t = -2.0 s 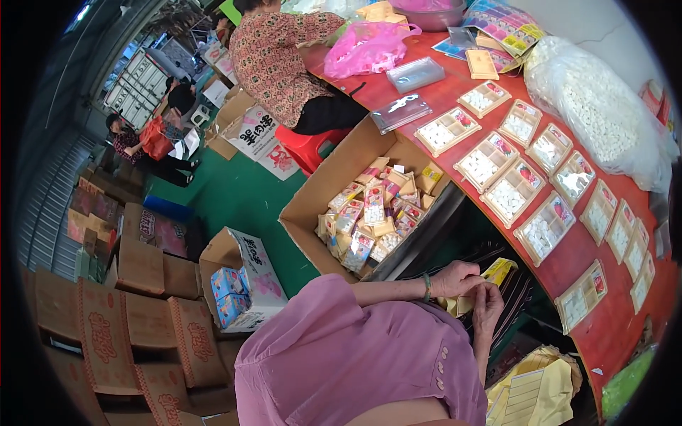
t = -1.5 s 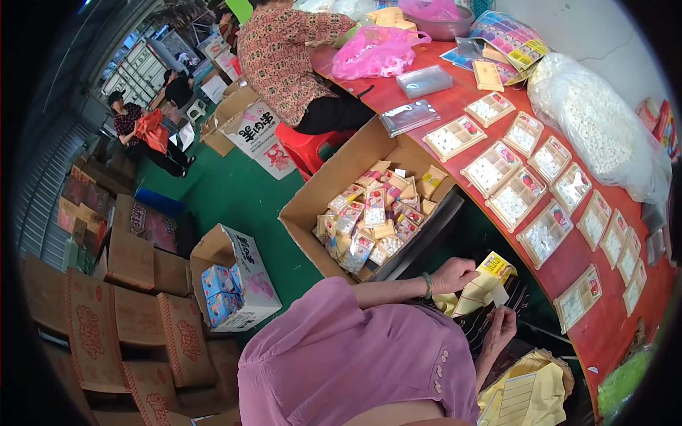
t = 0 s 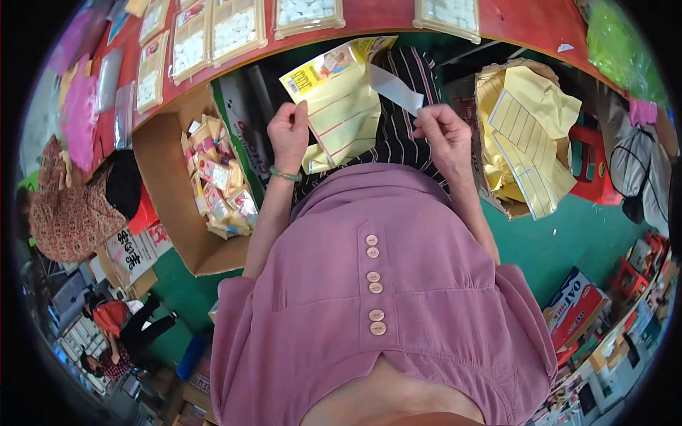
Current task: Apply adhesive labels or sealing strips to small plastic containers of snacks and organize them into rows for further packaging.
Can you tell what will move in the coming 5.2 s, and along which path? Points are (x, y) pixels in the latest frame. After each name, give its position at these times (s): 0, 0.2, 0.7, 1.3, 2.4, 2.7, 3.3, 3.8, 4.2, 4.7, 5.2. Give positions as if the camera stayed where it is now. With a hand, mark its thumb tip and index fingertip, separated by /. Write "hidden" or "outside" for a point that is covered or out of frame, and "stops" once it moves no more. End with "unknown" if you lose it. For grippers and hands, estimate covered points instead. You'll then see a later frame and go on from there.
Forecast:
yellow label backing sheet: (341, 112) (344, 108) (362, 99) stops
yellow printed label strip: (395, 91) (426, 87) (468, 110) hidden (283, 158) (289, 147) (300, 154) (315, 123) (401, 58) outside outside
left hand: (307, 104)/(307, 117) (304, 105)/(304, 117) (303, 102)/(303, 116) (350, 123)/(354, 116) (261, 183)/(267, 177) (257, 183)/(265, 178) (255, 187)/(264, 180) (253, 151)/(259, 145) (328, 52)/(325, 51) outside outside
right hand: (422, 117)/(418, 119) (473, 112)/(466, 113) (487, 122)/(479, 122) (360, 126)/(359, 120) (325, 132)/(314, 128) (334, 132)/(325, 125) (350, 113)/(340, 106) (387, 107)/(388, 114) (475, 82)/(475, 94) (509, 4)/(513, 23) outside/(499, 15)

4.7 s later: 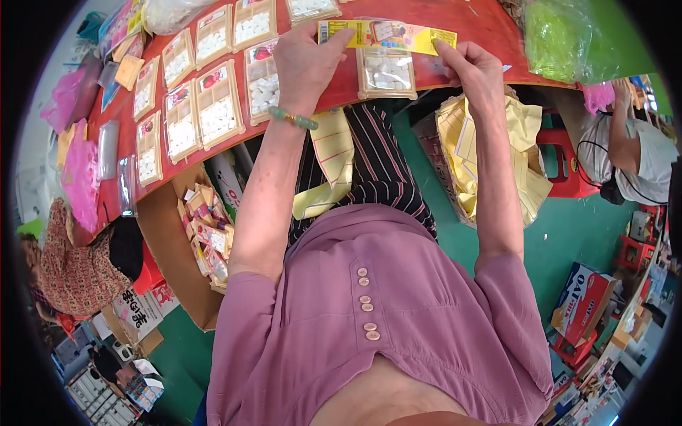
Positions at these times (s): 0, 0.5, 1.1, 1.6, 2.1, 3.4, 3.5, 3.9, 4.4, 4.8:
yellow printed label strip: (388, 35) (383, 38) (381, 40) (379, 39) (383, 42) (387, 33) (388, 34) (391, 30) (348, 12) (344, 12)
left hand: (351, 31)/(340, 37) (350, 35)/(340, 44) (350, 35)/(336, 41) (365, 48)/(332, 38) (366, 56)/(329, 39) (365, 52)/(330, 35) (363, 52)/(334, 31) (371, 44)/(342, 24) (354, 18)/(325, 8) (353, 15)/(330, 12)
right hand: (439, 47)/(446, 63) (426, 42)/(435, 57) (424, 47)/(431, 61) (419, 52)/(426, 60) (421, 52)/(427, 60) (433, 45)/(431, 45) (434, 44)/(432, 45) (440, 41)/(438, 44) (399, 31)/(422, 8) (394, 40)/(418, 12)

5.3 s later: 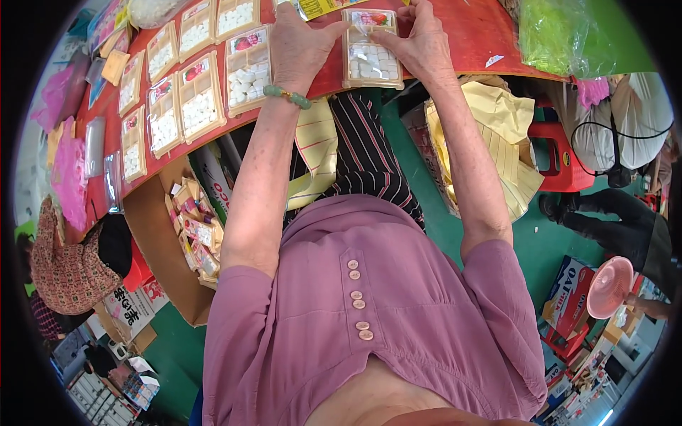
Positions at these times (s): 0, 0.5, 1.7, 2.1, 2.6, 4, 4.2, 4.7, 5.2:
yellow printed label strip: (332, 3) (336, 6) (365, 9) (366, 21) (368, 30) (375, 34) (377, 35) (384, 32) (377, 29)
left hand: (343, 19)/(310, 3) (351, 37)/(307, 4) (334, 13)/(321, 13) (341, 19)/(325, 16) (346, 23)/(324, 29) (354, 34)/(321, 32) (354, 33)/(322, 28) (361, 30)/(332, 22) (354, 37)/(347, 34)
right hand: (379, 30)/(407, 0) (379, 33)/(412, 4) (412, 15)/(419, 21) (414, 24)/(422, 37) (418, 33)/(424, 44) (417, 41)/(426, 47) (417, 43)/(427, 49) (425, 45)/(452, 35) (380, 70)/(392, 33)

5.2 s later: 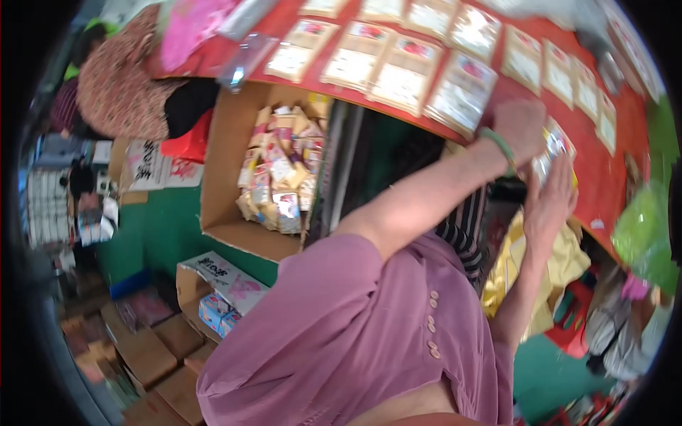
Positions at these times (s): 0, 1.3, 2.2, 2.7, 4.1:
yellow printed label strip: (555, 144) (550, 170) (514, 105) (496, 92) (497, 204)
plastic snack container: (552, 154) (546, 189) (519, 156) (498, 127) (505, 200)
left hand: (538, 135)/(534, 127) (546, 176)/(533, 154) (519, 127)/(494, 83) (505, 123)/(471, 85) (499, 185)/(510, 178)
right hand: (535, 173)/(561, 154) (547, 214)/(561, 187) (544, 160)/(544, 140) (529, 108)/(530, 105) (520, 207)/(521, 177)

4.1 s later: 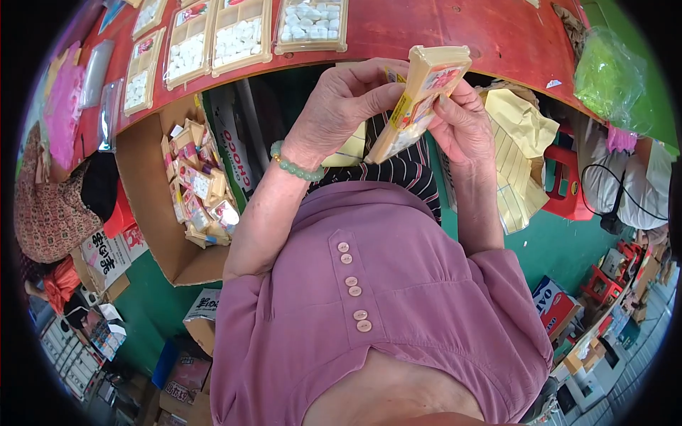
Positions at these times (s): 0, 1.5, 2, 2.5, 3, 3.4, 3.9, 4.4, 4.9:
yellow label backing sheet: (350, 147) (350, 147) (350, 147) (350, 147) (341, 122) (331, 117) (335, 115) (337, 126) (332, 119)
yellow printed label strip: (416, 110) (417, 139) (261, 176) (192, 200) (184, 177) stops
plastic snack container: (419, 103) (415, 157) (419, 127) (185, 199) (184, 172) stops
left hand: (402, 88)/(414, 73) (394, 162)/(403, 131) (371, 161)/(366, 130) (178, 200)/(170, 190) (301, 112)/(283, 100) (327, 67)/(320, 61) (322, 122)/(322, 115) (312, 124)/(316, 124) (306, 112)/(315, 115)
right hand: (446, 101)/(430, 66) (428, 157)/(419, 122) (384, 154)/(389, 137) (376, 137)/(370, 111) (353, 138)/(351, 112) (333, 152)/(336, 134) (333, 152)/(339, 134) (335, 159)/(340, 151) (331, 135)/(334, 120)

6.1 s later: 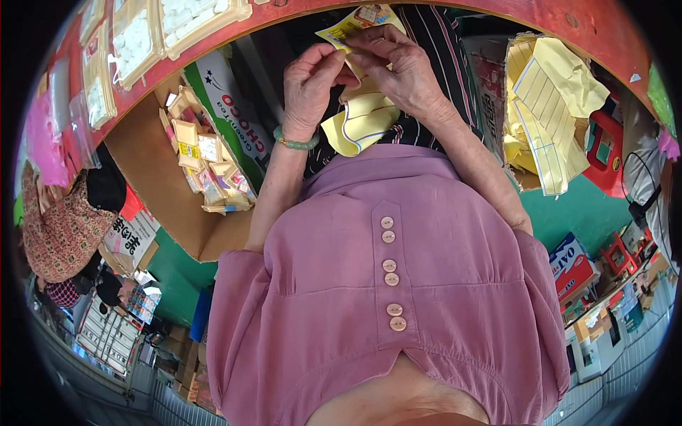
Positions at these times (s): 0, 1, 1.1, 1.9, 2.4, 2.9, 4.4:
yellow label backing sheet: (362, 85) (372, 86) (376, 87) (385, 87) (386, 92) (384, 93) (368, 87)
left hand: (337, 54)/(346, 54) (363, 62)/(370, 62) (367, 64)/(372, 66) (382, 67)/(381, 73) (378, 74)/(378, 80) (375, 76)/(376, 82) (339, 65)/(353, 63)
right hand: (358, 60)/(351, 40) (379, 65)/(373, 50) (382, 65)/(376, 52) (397, 64)/(393, 54) (393, 67)/(389, 59) (391, 71)/(387, 62) (377, 86)/(372, 71)

